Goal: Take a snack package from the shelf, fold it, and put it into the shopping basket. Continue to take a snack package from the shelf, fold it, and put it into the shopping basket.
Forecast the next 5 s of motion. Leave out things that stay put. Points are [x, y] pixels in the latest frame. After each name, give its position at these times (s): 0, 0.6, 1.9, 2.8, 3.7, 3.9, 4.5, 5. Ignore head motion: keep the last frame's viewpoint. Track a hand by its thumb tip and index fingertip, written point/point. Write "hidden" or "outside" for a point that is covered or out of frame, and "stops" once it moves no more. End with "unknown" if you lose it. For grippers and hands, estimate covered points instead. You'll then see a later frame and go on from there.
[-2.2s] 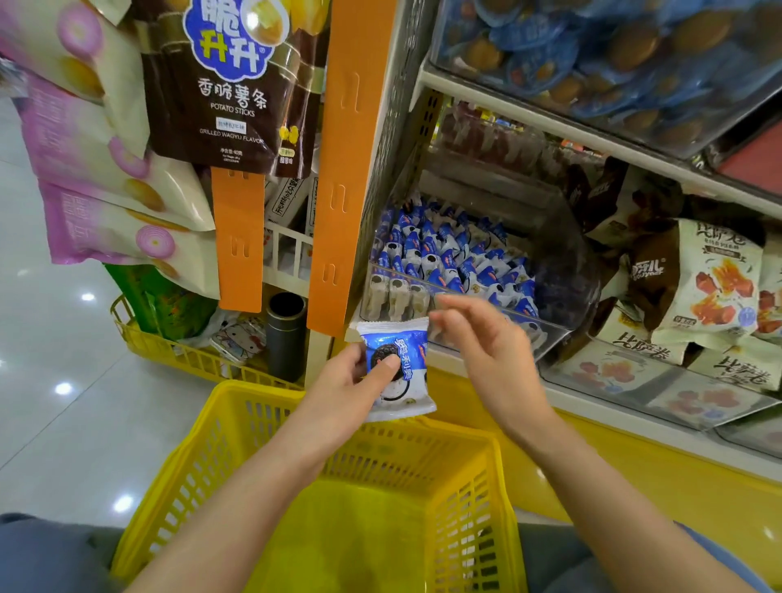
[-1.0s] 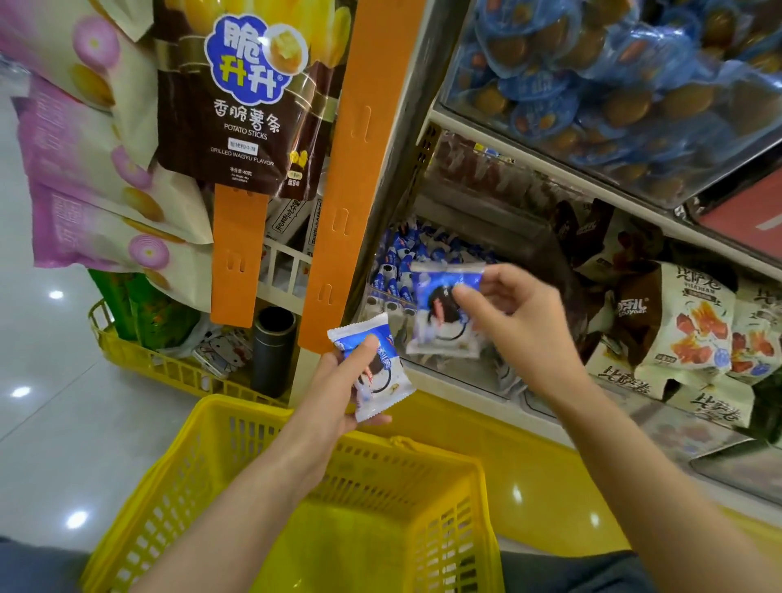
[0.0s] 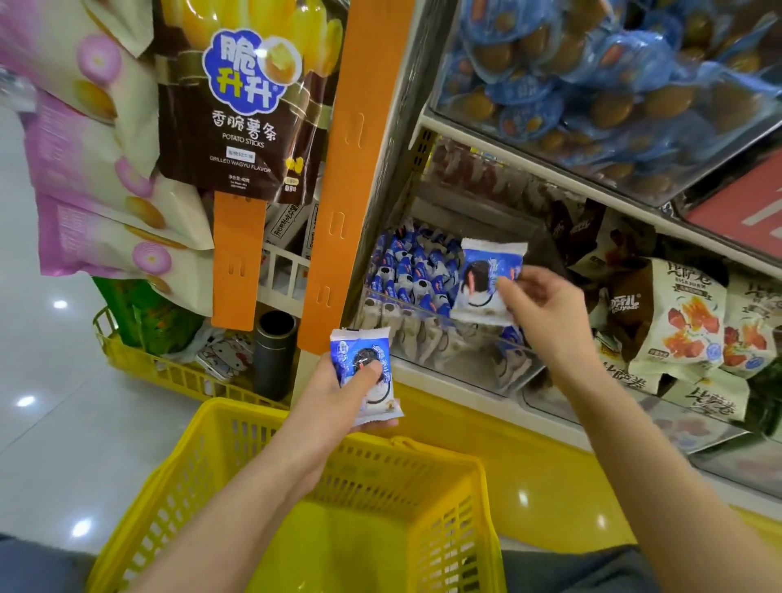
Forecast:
blue and white cookie packet: [365, 375] [363, 368] [393, 420] [420, 424] [442, 519] [409, 525] outside outside
blue and white cookie packet: [487, 282] [478, 334] [471, 344] stops
left hand: [380, 362]/[377, 346] [378, 353]/[372, 343] [391, 382]/[387, 378] [375, 395]/[395, 400] [426, 513]/[420, 494] [396, 527]/[390, 512] outside [398, 481]/[401, 450]
right hand: [497, 277]/[494, 274] [473, 326]/[489, 327] [391, 382]/[391, 398] [407, 371]/[417, 393] [454, 468]/[450, 473] [491, 486]/[494, 472] [488, 512]/[489, 489] [488, 513]/[492, 485]

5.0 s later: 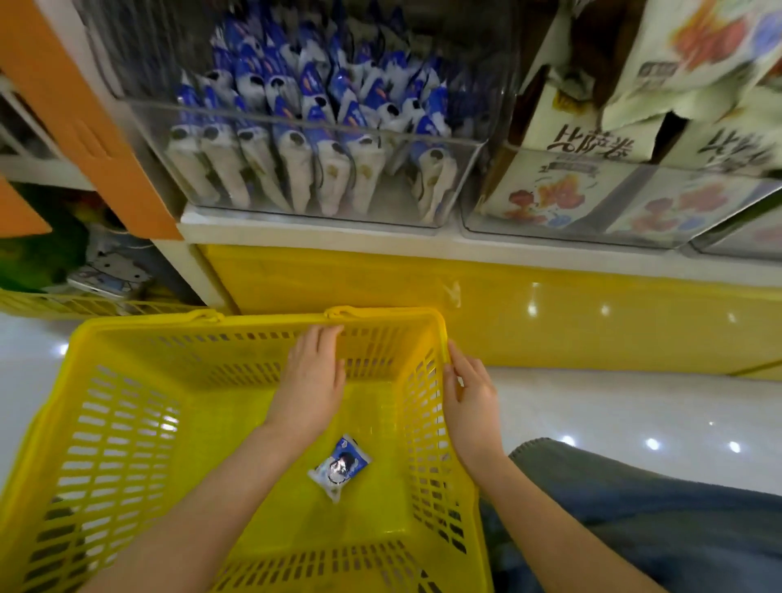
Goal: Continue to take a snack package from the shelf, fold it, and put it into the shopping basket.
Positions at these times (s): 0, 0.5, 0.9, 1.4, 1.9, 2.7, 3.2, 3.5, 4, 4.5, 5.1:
blue and white cookie packet: hidden hidden hidden [415, 114] [236, 98] [173, 332] [238, 250] [224, 307] [215, 312] [213, 317] [188, 251]
left hand: [340, 356]/[339, 323] [305, 254]/[309, 222] [233, 101]/[242, 75] [219, 93]/[244, 103] [166, 19]/outside [159, 247]/[169, 287] [188, 243]/[186, 224] [169, 245]/[173, 253] [181, 243]/[195, 257] [199, 247]/[201, 254] [176, 238]/[209, 238]
right hand: [446, 364]/[450, 334] [447, 229]/[427, 203] [422, 52]/[419, 66] [412, 95]/[408, 98] [279, 35]/[243, 1] [163, 277]/[173, 278] [277, 237]/[275, 241] [218, 334]/[241, 252] [191, 266]/[207, 248] [209, 254]/[211, 258] [182, 287]/[186, 275]

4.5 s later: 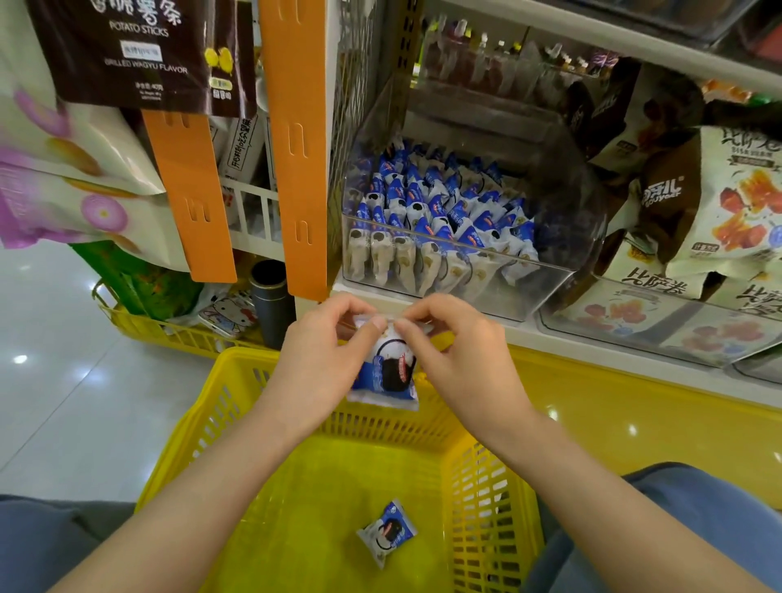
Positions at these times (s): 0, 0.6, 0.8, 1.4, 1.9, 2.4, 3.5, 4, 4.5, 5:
blue and white cookie packet: [385, 363] [375, 315] [393, 316] [405, 322] [401, 331] [393, 342] [395, 318] [391, 314] [508, 226] [516, 229]
left hand: [383, 314]/[382, 318] [365, 305]/[381, 307] [372, 304]/[392, 302] [393, 336]/[396, 290] [386, 320]/[386, 296] [384, 320]/[382, 297] [395, 302]/[394, 292] [374, 283]/[398, 308] [401, 227]/[417, 210] [410, 218]/[419, 213]
right hand: [395, 320]/[394, 322] [377, 339]/[374, 331] [408, 309]/[402, 304] [396, 323]/[401, 309] [380, 339]/[402, 321] [373, 346]/[389, 331] [383, 323]/[397, 303] [395, 318]/[394, 300] [511, 233]/[511, 224] [516, 231]/[527, 223]

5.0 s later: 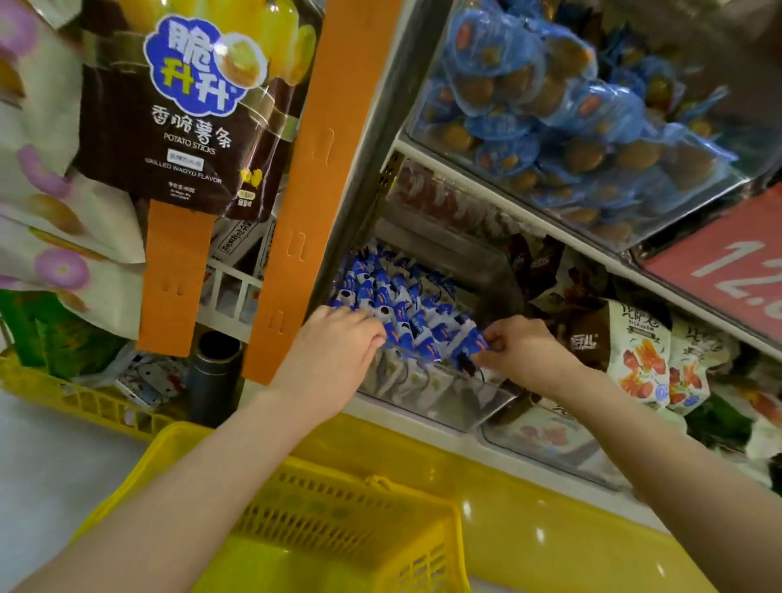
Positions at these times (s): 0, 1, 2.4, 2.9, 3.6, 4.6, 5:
blue and white cookie packet: [470, 348] [465, 384] stops
blue and white cookie packet: hidden [423, 315] [367, 426] [359, 478] [367, 475] [364, 421] [355, 442]
left hand: [387, 330]/[392, 324] [370, 345]/[385, 311] [363, 421]/[367, 422] [368, 435]/[362, 431] [348, 424]/[361, 446] [344, 404]/[342, 402] [350, 408]/[352, 422]
right hand: [471, 351]/[479, 344] [420, 284]/[415, 289] [412, 401]/[405, 401] [370, 438]/[365, 447] [377, 424]/[370, 445] [384, 440]/[383, 416] [357, 445]/[359, 415]

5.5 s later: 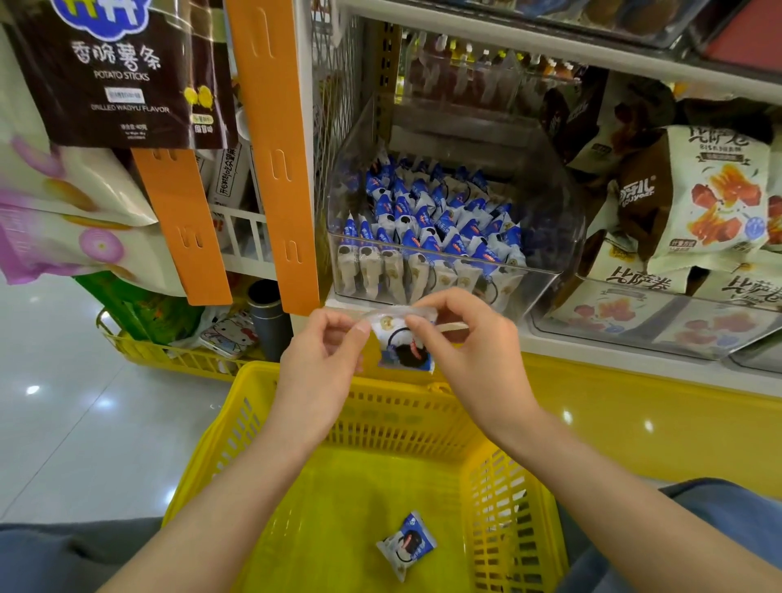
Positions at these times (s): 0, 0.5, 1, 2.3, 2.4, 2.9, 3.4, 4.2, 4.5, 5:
blue and white cookie packet: [402, 339] [365, 323] [401, 334] [394, 341] [393, 340] [395, 334] [393, 332] [408, 184] [372, 183] [367, 198]
left hand: [361, 315]/[368, 321] [362, 323]/[362, 303] [409, 348]/[395, 303] [380, 335]/[382, 303] [375, 338]/[380, 302] [391, 331]/[392, 306] [392, 319]/[399, 308] [353, 228]/[348, 188] [371, 254]/[380, 214] [377, 258]/[381, 214]
right hand: [406, 313]/[407, 313] [370, 364]/[369, 345] [405, 319]/[407, 322] [385, 347]/[394, 304] [389, 343]/[401, 302] [368, 365]/[382, 304] [369, 362]/[389, 292] [413, 177]/[414, 174] [373, 177]/[382, 191] [355, 212]/[368, 194]

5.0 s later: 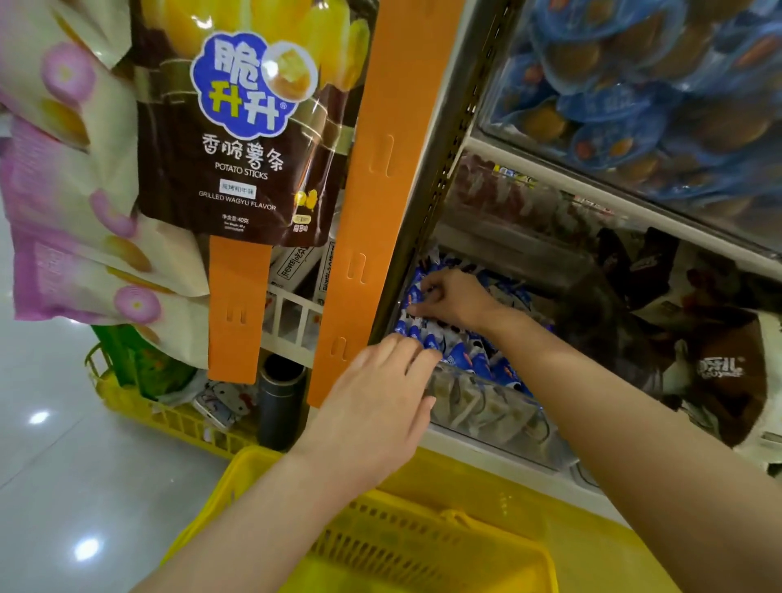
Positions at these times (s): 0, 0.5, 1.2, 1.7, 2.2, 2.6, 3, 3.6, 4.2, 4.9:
blue and white cookie packet: hidden [435, 301] [440, 460] [418, 509] [426, 510] [439, 453] [434, 517] [437, 522] [422, 447] [439, 461]
left hand: [442, 384]/[450, 334] [448, 388]/[451, 336] [444, 427]/[443, 421] [419, 440]/[429, 448] [436, 453]/[440, 452] [401, 431]/[409, 428] [437, 459]/[439, 488] [440, 461]/[442, 490] [406, 423]/[431, 429] [435, 452]/[422, 413]
right hand: [405, 310]/[417, 292] [437, 288]/[433, 297] [473, 408]/[452, 407] [431, 463]/[425, 469] [441, 452]/[441, 464] [463, 470]/[457, 459] [444, 465]/[435, 459] [444, 485]/[443, 477] [436, 495]/[440, 484] [451, 450]/[435, 434]

